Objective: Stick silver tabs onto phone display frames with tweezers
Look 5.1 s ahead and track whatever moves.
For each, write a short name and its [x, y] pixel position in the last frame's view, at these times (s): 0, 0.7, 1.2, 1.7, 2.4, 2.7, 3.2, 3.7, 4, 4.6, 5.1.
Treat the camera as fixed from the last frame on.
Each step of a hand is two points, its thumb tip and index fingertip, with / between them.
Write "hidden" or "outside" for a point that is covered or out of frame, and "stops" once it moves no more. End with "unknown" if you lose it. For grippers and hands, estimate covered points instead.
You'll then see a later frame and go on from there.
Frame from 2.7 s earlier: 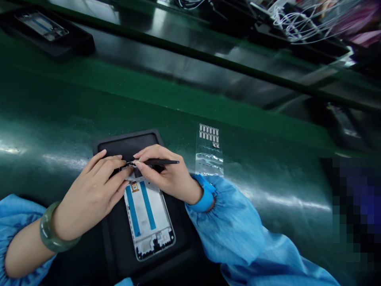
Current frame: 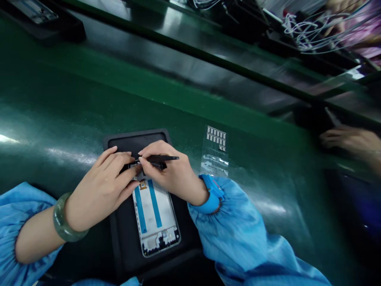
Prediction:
black tweezers: [158, 158] [161, 150] [167, 153] [167, 156] [167, 162] [169, 159] [166, 158] [165, 159] [165, 162] [165, 155] [164, 152]
right hand: [143, 160]/[143, 160] [149, 153]/[151, 151] [150, 156]/[151, 155] [149, 158]/[150, 156] [148, 165]/[149, 163] [151, 161]/[152, 160] [147, 161]/[148, 158] [147, 163]/[148, 160] [146, 165]/[148, 161] [147, 160]/[148, 156] [148, 154]/[149, 153]

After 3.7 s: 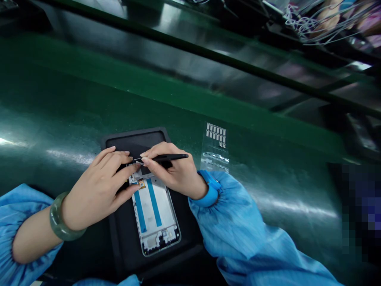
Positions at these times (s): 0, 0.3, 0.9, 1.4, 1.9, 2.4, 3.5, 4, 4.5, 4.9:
black tweezers: [164, 157] [164, 160] [163, 153] [162, 150] [166, 152] [165, 157] [180, 144] [181, 158] [184, 125] [194, 104]
black tray with phone display frame: [152, 207] [152, 207] [152, 207] [152, 207] [152, 207] [152, 207] [152, 207] [152, 211] [141, 121] [197, 54]
left hand: [135, 185]/[140, 167] [135, 185]/[139, 167] [136, 184]/[139, 166] [135, 184]/[138, 167] [135, 185]/[139, 167] [136, 185]/[139, 167] [134, 182]/[140, 167] [122, 172]/[130, 165] [61, 118]/[66, 107] [100, 145]/[103, 138]
right hand: [145, 161]/[146, 159] [145, 163]/[147, 160] [145, 158]/[146, 155] [146, 153]/[147, 152] [149, 156]/[150, 153] [146, 159]/[147, 158] [161, 145]/[160, 145] [184, 160]/[166, 153] [177, 131]/[178, 121] [193, 103]/[193, 98]

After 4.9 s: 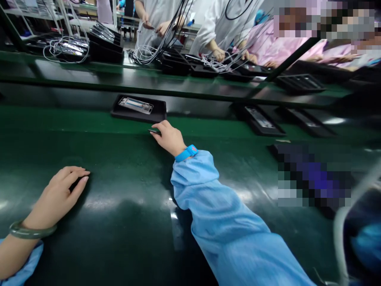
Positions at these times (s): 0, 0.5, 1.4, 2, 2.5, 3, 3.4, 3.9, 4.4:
black tweezers: [155, 131] [200, 146] [199, 145] [221, 139] hidden hidden hidden hidden [155, 163]
black tray with phone display frame: [260, 119] [260, 119] [260, 119] [260, 119] [248, 118] [237, 113] [190, 112] [139, 204] [138, 220]
small silver tab: hidden [179, 150] [181, 151] [202, 134] hidden hidden hidden hidden [129, 174]
left hand: [86, 180]/[89, 173] [136, 187]/[140, 177] [175, 165]/[176, 152] [177, 174]/[172, 169] [189, 193]/[191, 177] [182, 182]/[184, 167] [140, 165]/[143, 148] [116, 164]/[117, 146] [111, 185]/[116, 170]
right hand: [154, 131]/[154, 127] [206, 135]/[194, 144] [191, 142]/[192, 142] [228, 132]/[215, 134] [255, 129]/[261, 125] [231, 127]/[233, 124] [179, 125]/[178, 123] [119, 277]/[120, 267] [156, 149]/[149, 162]

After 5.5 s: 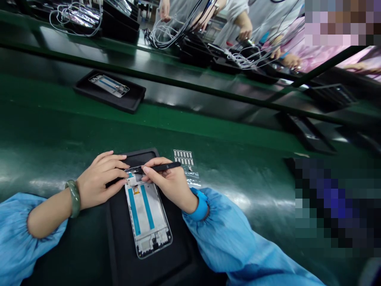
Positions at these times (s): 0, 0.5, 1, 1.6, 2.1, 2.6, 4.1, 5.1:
black tweezers: [160, 167] [160, 168] [159, 168] [160, 168] [159, 168] [158, 174] [154, 164] [147, 167]
left hand: [123, 179]/[129, 178] [123, 179]/[128, 178] [124, 183]/[131, 178] [123, 184]/[132, 178] [123, 185]/[131, 178] [131, 192]/[135, 177] [132, 190]/[135, 173] [133, 190]/[134, 173]
right hand: [143, 168]/[145, 166] [144, 168]/[145, 167] [144, 169]/[145, 167] [144, 170]/[145, 168] [143, 170]/[145, 168] [143, 175]/[141, 172] [142, 168]/[140, 165] [140, 169]/[135, 168]

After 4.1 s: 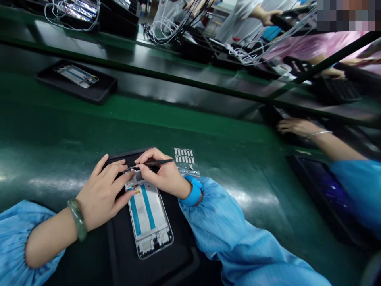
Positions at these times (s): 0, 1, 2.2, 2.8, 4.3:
black tweezers: [155, 163] [147, 166] [153, 167] [142, 161] [154, 155]
right hand: [142, 167]/[140, 164] [140, 168]/[135, 167] [138, 169]/[136, 167] [131, 165]/[130, 163] [140, 161]/[140, 160]

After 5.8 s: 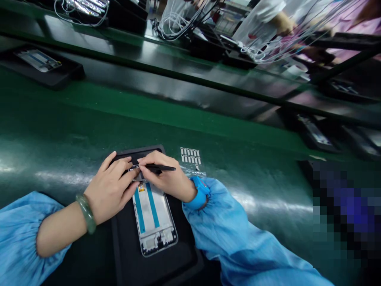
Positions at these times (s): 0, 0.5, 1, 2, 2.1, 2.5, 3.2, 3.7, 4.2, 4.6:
black tweezers: [157, 167] [158, 158] [163, 159] [162, 163] [162, 162] [162, 163] [164, 160] stops
left hand: [135, 181]/[140, 172] [135, 182]/[140, 172] [133, 183]/[140, 172] [134, 184]/[140, 172] [134, 183]/[140, 172] [134, 184]/[140, 173] [134, 184]/[135, 178] stops
right hand: [143, 167]/[140, 167] [143, 161]/[141, 160] [146, 163]/[145, 161] [144, 166]/[143, 164] [144, 166]/[143, 164] [144, 167]/[143, 164] [146, 165]/[146, 163] stops

